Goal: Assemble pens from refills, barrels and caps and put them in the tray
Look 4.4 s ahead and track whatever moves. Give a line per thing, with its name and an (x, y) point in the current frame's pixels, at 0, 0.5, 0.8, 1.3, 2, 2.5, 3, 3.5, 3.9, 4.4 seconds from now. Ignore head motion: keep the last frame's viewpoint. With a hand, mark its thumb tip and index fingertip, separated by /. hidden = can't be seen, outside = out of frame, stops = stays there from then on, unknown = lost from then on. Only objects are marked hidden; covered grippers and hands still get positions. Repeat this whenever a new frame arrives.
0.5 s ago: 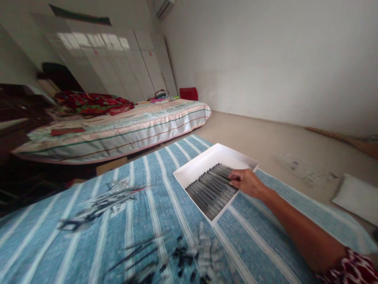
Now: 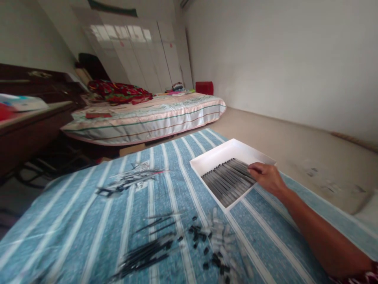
assembled gray pen: (243, 167) (251, 173) (251, 173) (251, 173) (251, 173) hidden hidden hidden hidden hidden
black pen refill: hidden hidden hidden (165, 262) (166, 268) (173, 281) (176, 281) outside outside outside
right hand: (250, 170)/(248, 172) (221, 223)/(223, 230) (195, 253)/(201, 260) (184, 258)/(187, 258) (185, 263)/(190, 265) (194, 273)/(195, 278) (194, 266)/(196, 272) (193, 267)/(194, 270) (191, 265)/(193, 273) outside

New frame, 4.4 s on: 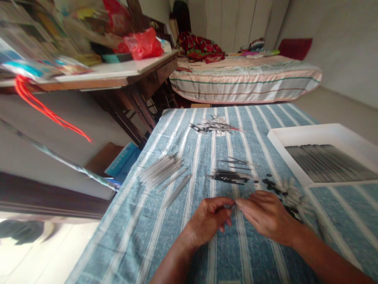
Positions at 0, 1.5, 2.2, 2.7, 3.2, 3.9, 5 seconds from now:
translucent pen barrel: (223, 208) (231, 207) (231, 212) (232, 216) (232, 215) (231, 215) (229, 212)
small black end cap: hidden (243, 200) (241, 206) (240, 211) (238, 210) (237, 212) (235, 209)
left hand: (232, 213)/(238, 206) (235, 212)/(238, 204) (236, 216)/(240, 211) (235, 220)/(243, 220) (235, 220)/(241, 222) stops
right hand: (246, 205)/(239, 206) (248, 198)/(247, 200) (244, 208)/(242, 210) (242, 211)/(242, 216) (239, 211)/(243, 220) (238, 211)/(245, 219) (237, 211)/(245, 217)

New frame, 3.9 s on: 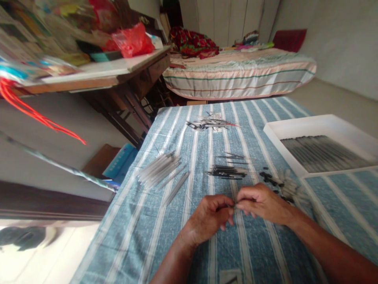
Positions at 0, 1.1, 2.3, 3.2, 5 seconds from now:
translucent pen barrel: (229, 209) (227, 206) (213, 197) (210, 187) (261, 150)
small black end cap: (235, 205) (233, 203) hidden (191, 176) (245, 136)
translucent pen cap: hidden hidden (272, 171) (252, 195) hidden
left hand: (235, 213)/(239, 215) (234, 211)/(237, 215) (226, 194)/(220, 202) (211, 184)/(210, 186) (207, 181)/(202, 174)
right hand: (236, 204)/(243, 211) (235, 204)/(243, 209) (273, 174)/(272, 178) (254, 200)/(258, 202) (276, 158)/(275, 166)

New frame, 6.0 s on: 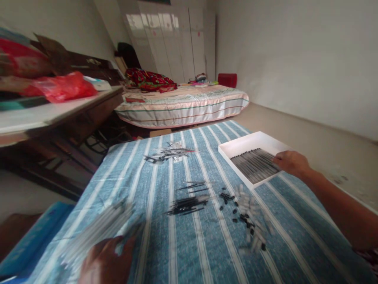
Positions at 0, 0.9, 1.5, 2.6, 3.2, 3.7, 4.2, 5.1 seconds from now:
translucent pen barrel: hidden (134, 237) (164, 240) (184, 234) (177, 242) (184, 244) (189, 250) (194, 254)
small black end cap: hidden hidden hidden hidden hidden hidden (207, 229) (202, 245)
right hand: (273, 159)/(277, 164) (210, 214)/(209, 219) (216, 216)/(214, 219) (207, 218)/(206, 219) (236, 191)/(240, 194) (226, 200)/(228, 202) (209, 229)/(209, 232) (203, 245)/(204, 252)

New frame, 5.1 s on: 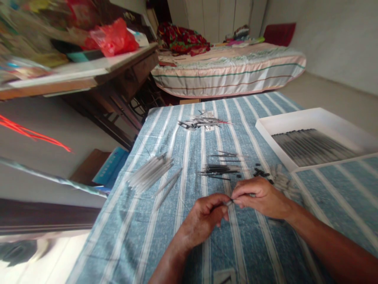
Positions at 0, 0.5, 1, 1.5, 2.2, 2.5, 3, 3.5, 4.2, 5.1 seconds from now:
translucent pen barrel: (224, 205) (224, 207) (223, 207) (224, 207) (223, 206) (221, 205) (222, 199) (222, 201) (203, 189) (206, 191)
small black end cap: (232, 200) (230, 203) (229, 201) (231, 202) (229, 203) hidden hidden hidden (190, 176) (181, 180)
translucent pen cap: hidden hidden hidden hidden hidden hidden hidden hidden (268, 169) (233, 202)
left hand: (229, 209)/(237, 210) (228, 212)/(235, 215) (227, 211)/(231, 214) (227, 211)/(231, 216) (226, 211)/(230, 216) (226, 210)/(228, 217) (220, 204)/(223, 208) (220, 206)/(218, 211) (213, 189)/(210, 188) (206, 187)/(204, 189)
right hand: (234, 200)/(233, 206) (233, 203)/(231, 209) (230, 201)/(236, 208) (230, 206)/(234, 210) (227, 203)/(237, 212) (227, 203)/(238, 211) (227, 192)/(242, 203) (226, 191)/(242, 202) (269, 169)/(271, 171) (235, 207)/(237, 212)

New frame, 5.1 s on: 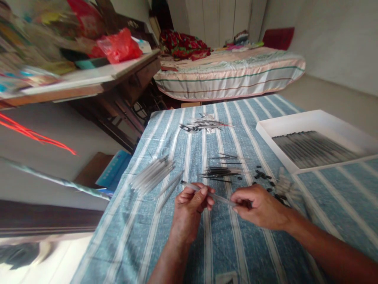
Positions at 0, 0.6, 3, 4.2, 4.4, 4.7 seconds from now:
translucent pen barrel: (208, 193) (209, 193) (328, 143) hidden hidden hidden
translucent pen barrel: hidden hidden (168, 176) (198, 187) (202, 188) (203, 188)
left hand: (208, 189)/(206, 190) (211, 189)/(209, 191) (171, 181)/(170, 183) (205, 186)/(203, 180) (208, 188)/(207, 184) (210, 189)/(209, 185)
right hand: (237, 208)/(239, 214) (231, 206)/(235, 213) (335, 146)/(336, 152) (274, 167)/(273, 173) (280, 177)/(280, 180) (282, 178)/(281, 180)

